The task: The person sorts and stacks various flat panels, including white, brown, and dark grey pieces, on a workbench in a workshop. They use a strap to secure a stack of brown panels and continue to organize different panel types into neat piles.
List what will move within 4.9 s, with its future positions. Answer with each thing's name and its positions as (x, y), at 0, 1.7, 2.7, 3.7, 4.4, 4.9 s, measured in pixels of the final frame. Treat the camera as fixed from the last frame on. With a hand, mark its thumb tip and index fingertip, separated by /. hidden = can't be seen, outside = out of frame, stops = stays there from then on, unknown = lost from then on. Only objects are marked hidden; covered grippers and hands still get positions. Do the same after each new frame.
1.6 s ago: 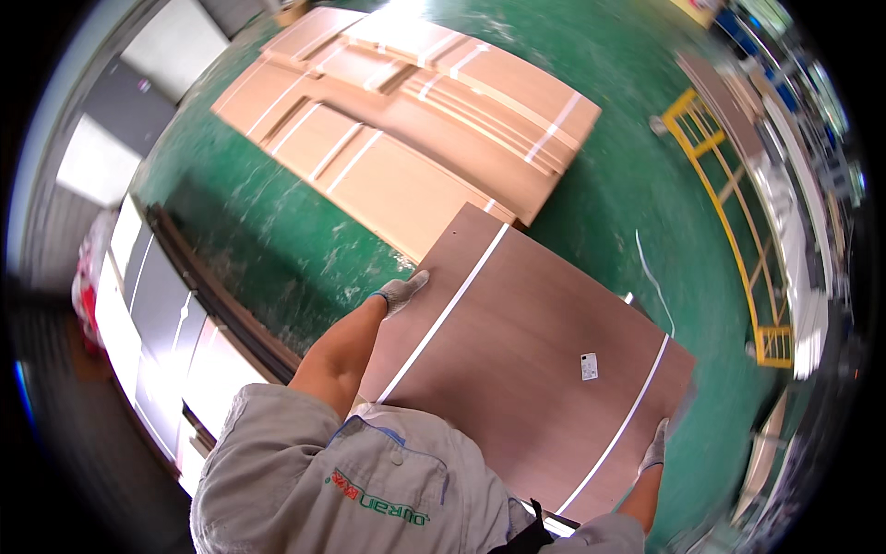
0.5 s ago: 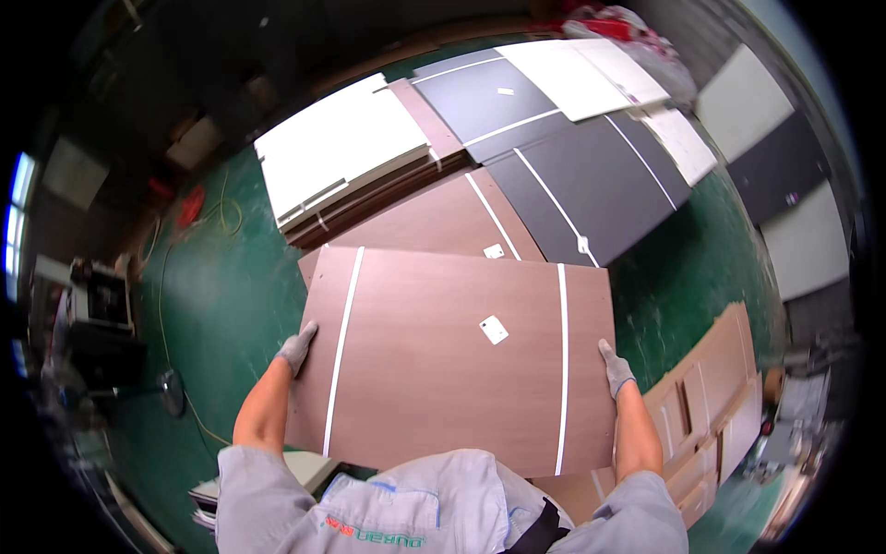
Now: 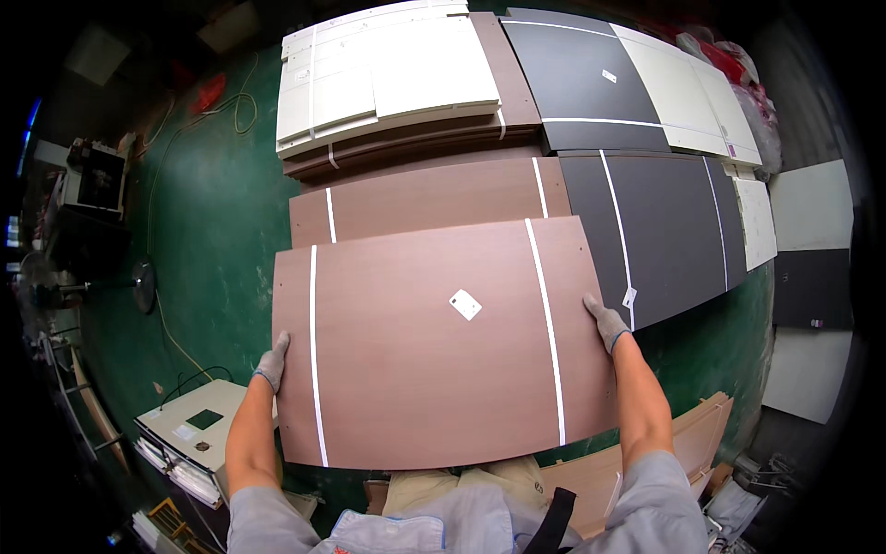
strapped bundle of brown panels: (440, 339) (436, 267) stops
strapped bundle of white panels: (388, 72) (388, 72) (388, 72) (388, 72) (375, 60) (377, 41)
left hand: (284, 333)/(292, 349) (319, 379)/(331, 387) (175, 322)/(171, 326) (272, 47)/(269, 51) (337, 12)/(331, 2) (323, 14)/(319, 31)
right hand: (586, 296)/(588, 307) (461, 439)/(476, 426) (289, 315)/(300, 319) (285, 155)/(290, 176) (273, 99)/(270, 112) (397, 83)/(404, 111)

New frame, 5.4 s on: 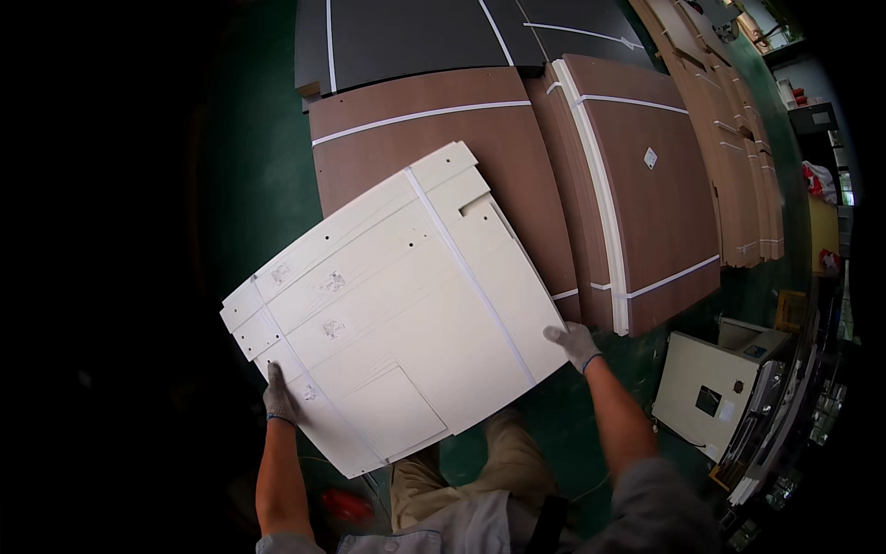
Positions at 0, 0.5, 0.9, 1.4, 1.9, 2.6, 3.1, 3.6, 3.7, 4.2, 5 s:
strapped bundle of white panels: (395, 312) (464, 265) (473, 257) (463, 271) (483, 261) (483, 261) hidden hidden hidden hidden hidden
left hand: (273, 361)/(293, 361) (312, 309)/(316, 315) (337, 381)/(365, 371) (338, 384)/(362, 374) (369, 400)/(358, 409) (548, 443)/(543, 434) (717, 536)/(714, 533) unknown
right hand: (544, 333)/(546, 329) (608, 332)/(603, 348) (617, 320)/(598, 312) (619, 323)/(602, 314) (545, 471)/(542, 475) (517, 539)/(519, 533) outside (617, 544)/(615, 543) (623, 548)/(622, 547) (665, 532)/(666, 532) (706, 503)/(705, 501)

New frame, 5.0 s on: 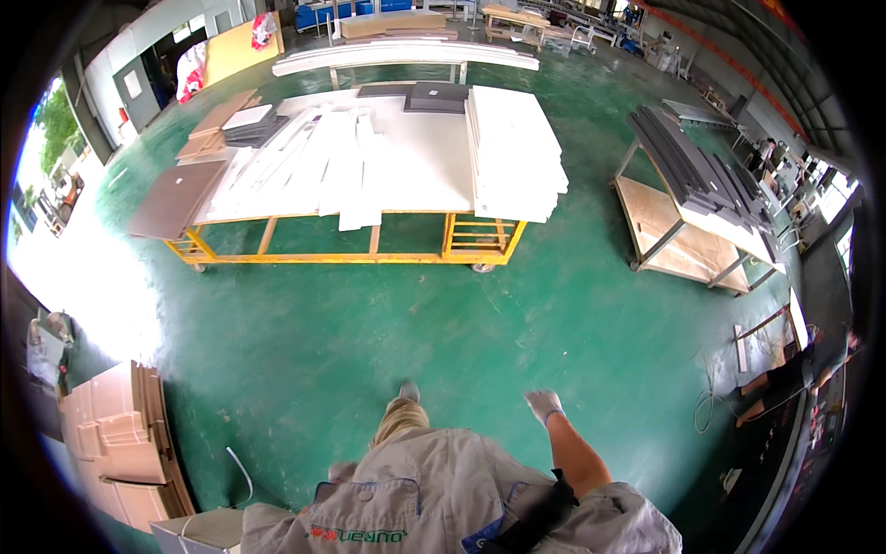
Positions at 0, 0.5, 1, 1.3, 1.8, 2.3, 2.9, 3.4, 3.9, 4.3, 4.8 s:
small stack of white drilled panels: (512, 127) (512, 127) (517, 129) (513, 124) (510, 135) (508, 159) (375, 150) (252, 215) (211, 211) (196, 205) (201, 211)
left hand: (356, 466)/(356, 467) (397, 282)/(392, 284) (495, 163)/(480, 141) (495, 149)/(476, 140) (481, 148)/(474, 151) (481, 158)/(473, 175) (359, 163)/(340, 181) (231, 228)/(234, 246) (188, 218)/(190, 232) (171, 234)/(163, 241) (172, 239)/(182, 243)
right hand: (532, 403)/(529, 402) (547, 275)/(562, 268) (551, 170)/(566, 149) (556, 148)/(557, 152) (543, 161)/(546, 167) (544, 167)/(535, 175) (432, 148)/(429, 157) (282, 190)/(290, 200) (231, 189)/(237, 201) (213, 206)/(218, 216) (244, 171)/(249, 162)

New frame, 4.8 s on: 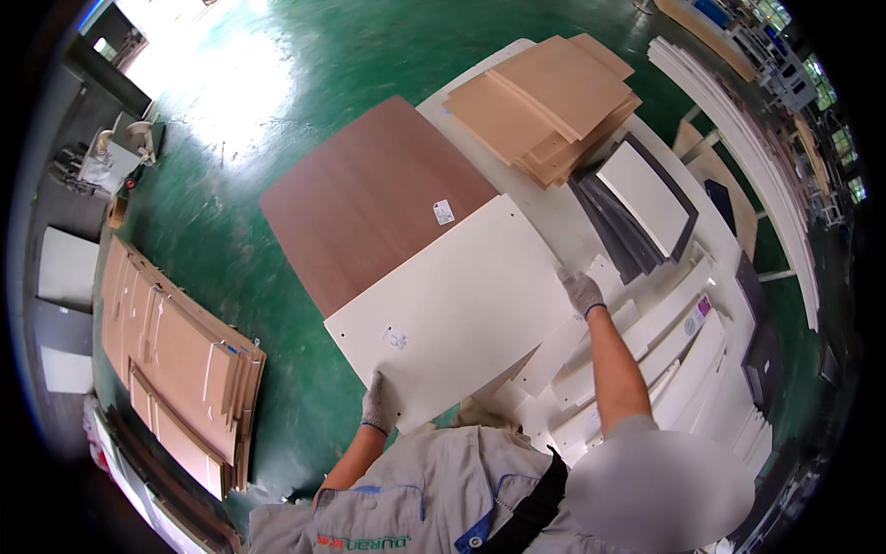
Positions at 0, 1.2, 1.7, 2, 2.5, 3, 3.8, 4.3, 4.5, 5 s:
small stack of white drilled panels: (450, 312) (448, 457) (527, 498) (559, 492) (617, 425) (620, 414) (628, 429) stops
large brown panel: (388, 215) (488, 351) (624, 451) (647, 473) (655, 464) (651, 464) (636, 461) stops
left hand: (377, 371)/(391, 365) (358, 424)/(361, 419) (532, 450)/(513, 437) (611, 455)/(603, 437) (627, 408)/(632, 373) (582, 447)/(567, 446) (674, 418)/(680, 397) stops
right hand: (563, 279)/(575, 260) (533, 489)/(532, 480) outside/(540, 551) outside/(541, 550) (579, 493)/(556, 483) (636, 520)/(648, 525) (723, 421)/(738, 417) (749, 359)/(759, 353) (746, 379)/(758, 374) (752, 396)/(751, 392)

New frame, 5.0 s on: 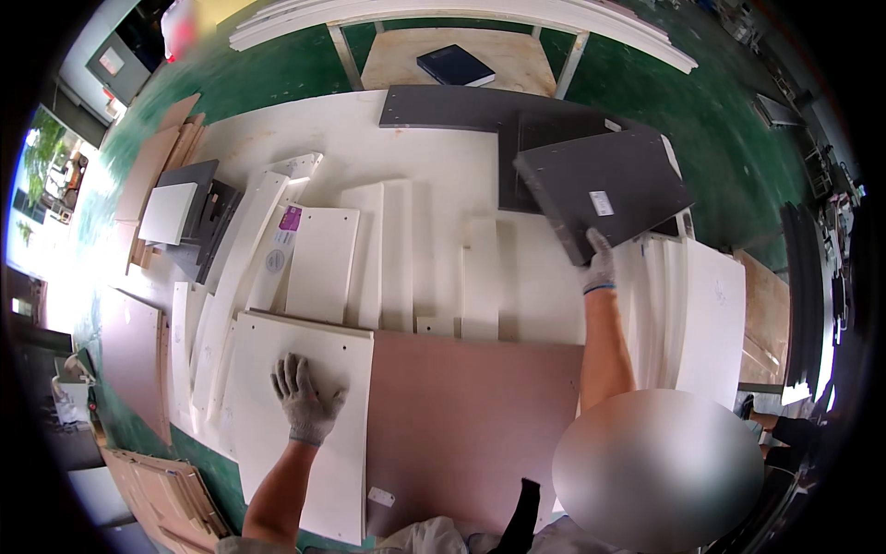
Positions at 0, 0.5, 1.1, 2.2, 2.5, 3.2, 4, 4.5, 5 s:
small stack of white drilled panels: (302, 418) (302, 418) (313, 419) (314, 404) (320, 405) (293, 492) outside outside outside
large brown panel: (464, 429) (464, 429) (464, 429) (541, 412) (537, 428) (485, 458) outside outside outside
small stack of dark grey drilled panels: (605, 190) (498, 314) (453, 436) (443, 424) (444, 425) (398, 478) outside outside outside
left hand: (340, 389)/(303, 359) (384, 394)/(378, 373) (346, 491)/(323, 470) (254, 429)/(259, 425) (255, 389)/(257, 393) (240, 495)/(253, 488) outside outside outside
right hand: (588, 232)/(587, 224) (532, 405)/(526, 385) (490, 504)/(514, 476) (528, 445)/(544, 441) (565, 417)/(567, 417) (523, 430)/(533, 424) (287, 528)/(297, 516) outside outside

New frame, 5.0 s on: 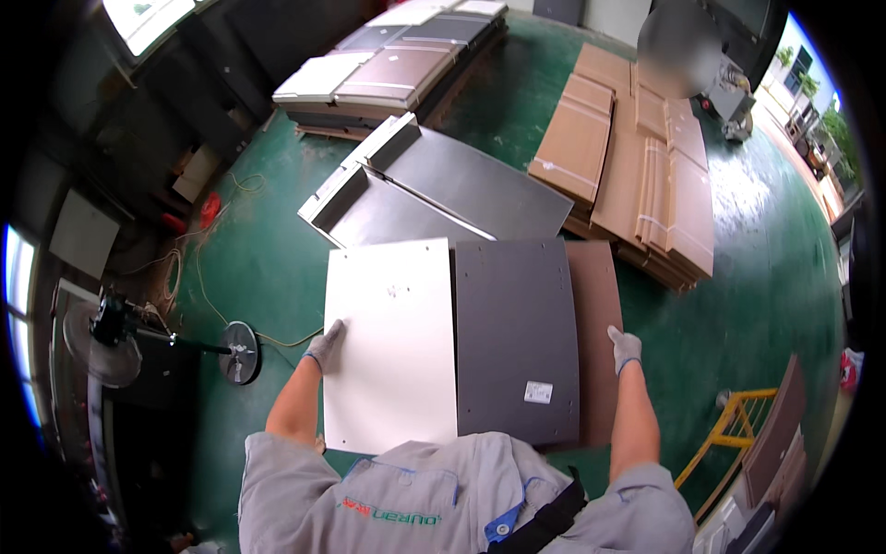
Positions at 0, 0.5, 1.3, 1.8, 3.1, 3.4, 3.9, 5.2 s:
small stack of white drilled panels: (392, 343) (377, 301) (374, 308) (398, 312) hidden hidden hidden hidden
large brown panel: (595, 332) (554, 252) (560, 268) (548, 194) (526, 177) hidden hidden hidden
small stack of dark grey drilled panels: (516, 339) (491, 289) (483, 289) (484, 239) (487, 210) hidden hidden hidden
left hand: (337, 321)/(340, 336) (328, 287)/(329, 304) (319, 344)/(329, 353) (358, 366)/(378, 376) (521, 321)/(524, 322) (616, 403)/(607, 397) (656, 429)/(648, 420) (753, 521)/(745, 525)
right hand: (609, 327)/(609, 337) (555, 297)/(574, 291) (573, 373)/(567, 378) (537, 306)/(547, 322) (552, 505)/(543, 511) (511, 541)/(499, 544) (593, 534)/(579, 535) (734, 534)/(730, 533)

